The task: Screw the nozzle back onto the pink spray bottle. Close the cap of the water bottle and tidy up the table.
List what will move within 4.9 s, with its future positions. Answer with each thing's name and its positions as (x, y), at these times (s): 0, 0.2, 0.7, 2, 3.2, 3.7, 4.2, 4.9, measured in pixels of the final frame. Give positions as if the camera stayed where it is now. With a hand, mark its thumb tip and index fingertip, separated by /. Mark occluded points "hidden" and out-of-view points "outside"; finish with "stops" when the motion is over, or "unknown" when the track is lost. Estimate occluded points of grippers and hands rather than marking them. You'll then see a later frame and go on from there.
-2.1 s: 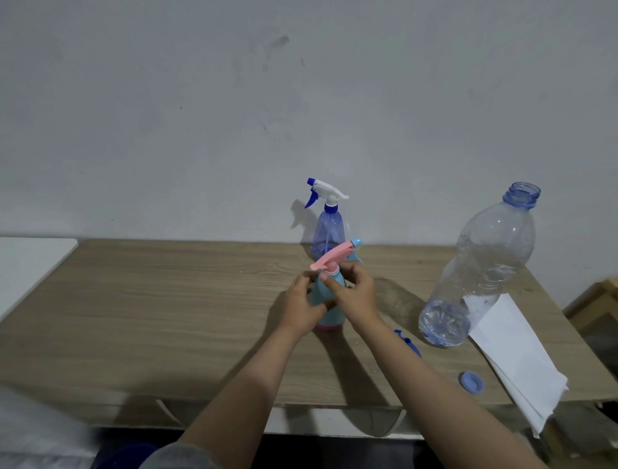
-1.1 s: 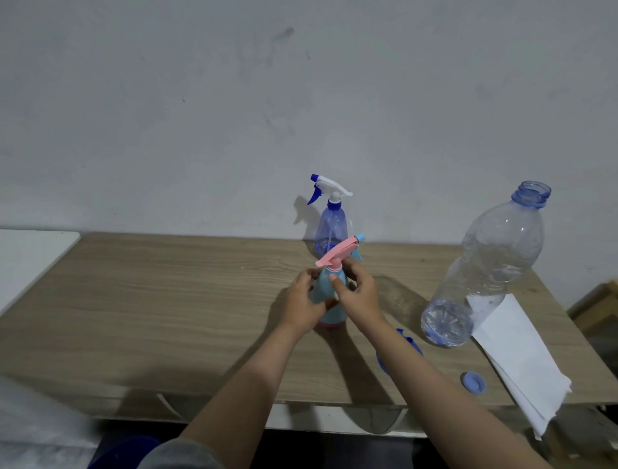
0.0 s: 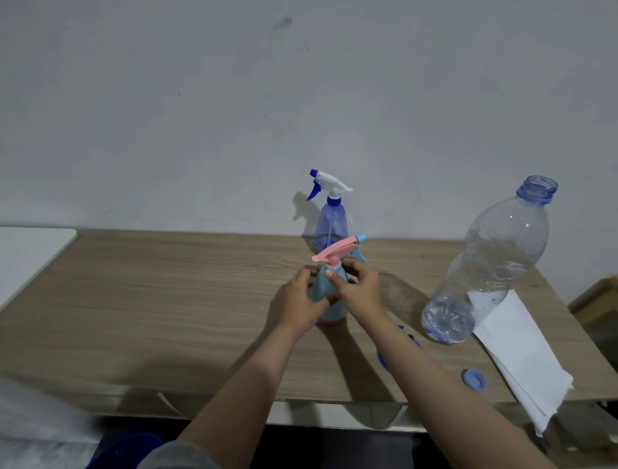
light blue spray bottle with pink base: (331, 297) (331, 296) (330, 294) (317, 393) (270, 232) stops
pink spray nozzle: (338, 250) (338, 249) (339, 249) (278, 318) (249, 190) (254, 188) stops
clear plastic water bottle: (491, 261) (491, 261) (491, 261) (491, 261) (491, 261) (491, 261) (491, 261) (468, 258)
blue bottle cap: (473, 379) (473, 379) (473, 379) (473, 379) (473, 379) (473, 379) (473, 379) (503, 360)
left hand: (338, 297)/(322, 273) (337, 298)/(322, 275) (330, 315)/(322, 280) (235, 365)/(211, 335) (277, 240)/(255, 217) (274, 233)/(255, 219) (324, 281)/(299, 260) (514, 299)/(461, 261)
right hand: (327, 272)/(331, 262) (325, 270)/(331, 262) (317, 273)/(364, 260) (266, 328)/(270, 338) (253, 196)/(250, 187) (263, 204)/(258, 185) (359, 310)/(355, 302) (491, 359)/(494, 350)

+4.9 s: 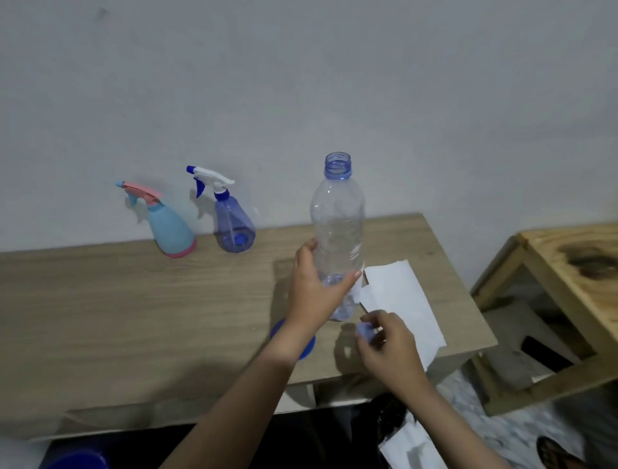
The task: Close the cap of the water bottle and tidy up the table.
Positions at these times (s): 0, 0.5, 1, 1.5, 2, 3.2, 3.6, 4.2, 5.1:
clear plastic water bottle: (338, 237) (334, 238) (335, 241) (339, 241) (343, 244) (342, 161) (333, 165) (328, 169) (328, 169)
blue bottle cap: (366, 331) (349, 150) (340, 162) (343, 164) (341, 164) (346, 89) (333, 99) (328, 98) (328, 98)
blue funnel: (293, 340) (293, 340) (293, 340) (293, 340) (293, 340) (296, 236) (295, 235) (291, 232) (291, 232)
white paper towel: (404, 305) (404, 305) (404, 305) (404, 305) (404, 305) (404, 305) (404, 305) (403, 314) (405, 326)
left hand: (361, 273)/(322, 242) (359, 273)/(322, 241) (358, 272)/(321, 240) (362, 271)/(325, 243) (338, 318)/(289, 272) (291, 246)/(290, 223) (285, 246)/(282, 214) (387, 295)/(396, 275) (403, 287)/(407, 290)
right hand: (357, 331)/(359, 322) (343, 156)/(348, 139) (320, 167)/(337, 158) (322, 168)/(335, 157) (315, 217)/(348, 178) (320, 203)/(350, 180) (311, 211)/(352, 188) (415, 327)/(426, 318) (433, 319)/(434, 322)

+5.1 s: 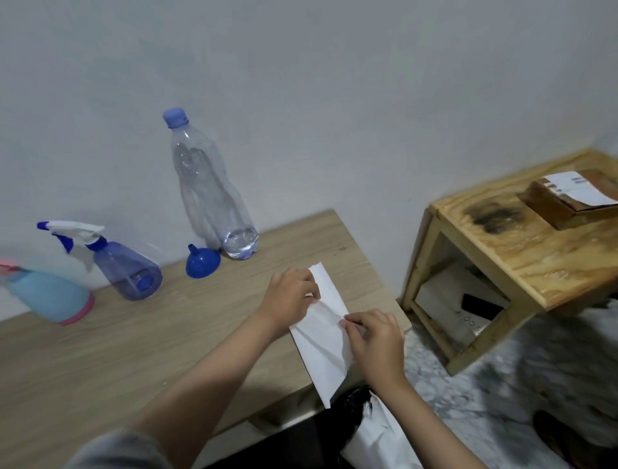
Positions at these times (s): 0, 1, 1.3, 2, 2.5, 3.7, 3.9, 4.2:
white paper towel: (323, 334) (299, 266) (243, 276) outside outside (129, 382) (172, 366) (232, 352)
left hand: (314, 295)/(319, 296) (264, 234)/(271, 232) (201, 265)/(207, 268) outside outside (82, 425)/(88, 363) (130, 409)/(136, 348) (197, 390)/(204, 331)
right hand: (343, 323)/(344, 325) (325, 260)/(323, 263) (248, 299)/(249, 303) outside outside (88, 397)/(118, 353) (146, 373)/(168, 335) (214, 357)/(235, 321)

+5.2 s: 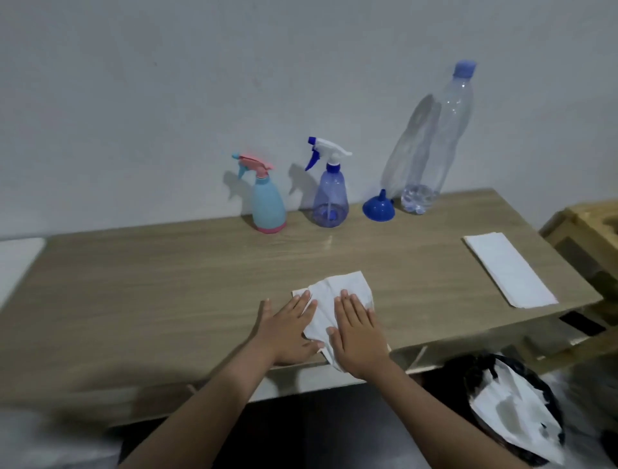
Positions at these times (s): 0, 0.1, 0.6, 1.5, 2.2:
white paper towel: (336, 311) (299, 313) (196, 338) (301, 327) (521, 385)
left hand: (323, 339)/(315, 295) (287, 343)/(278, 300) (183, 374)/(164, 336) (290, 325)/(293, 322) (506, 380)/(513, 373)
right hand: (331, 326)/(338, 296) (295, 329)/(302, 296) (190, 354)/(196, 317) (305, 323)/(304, 319) (540, 393)/(529, 381)

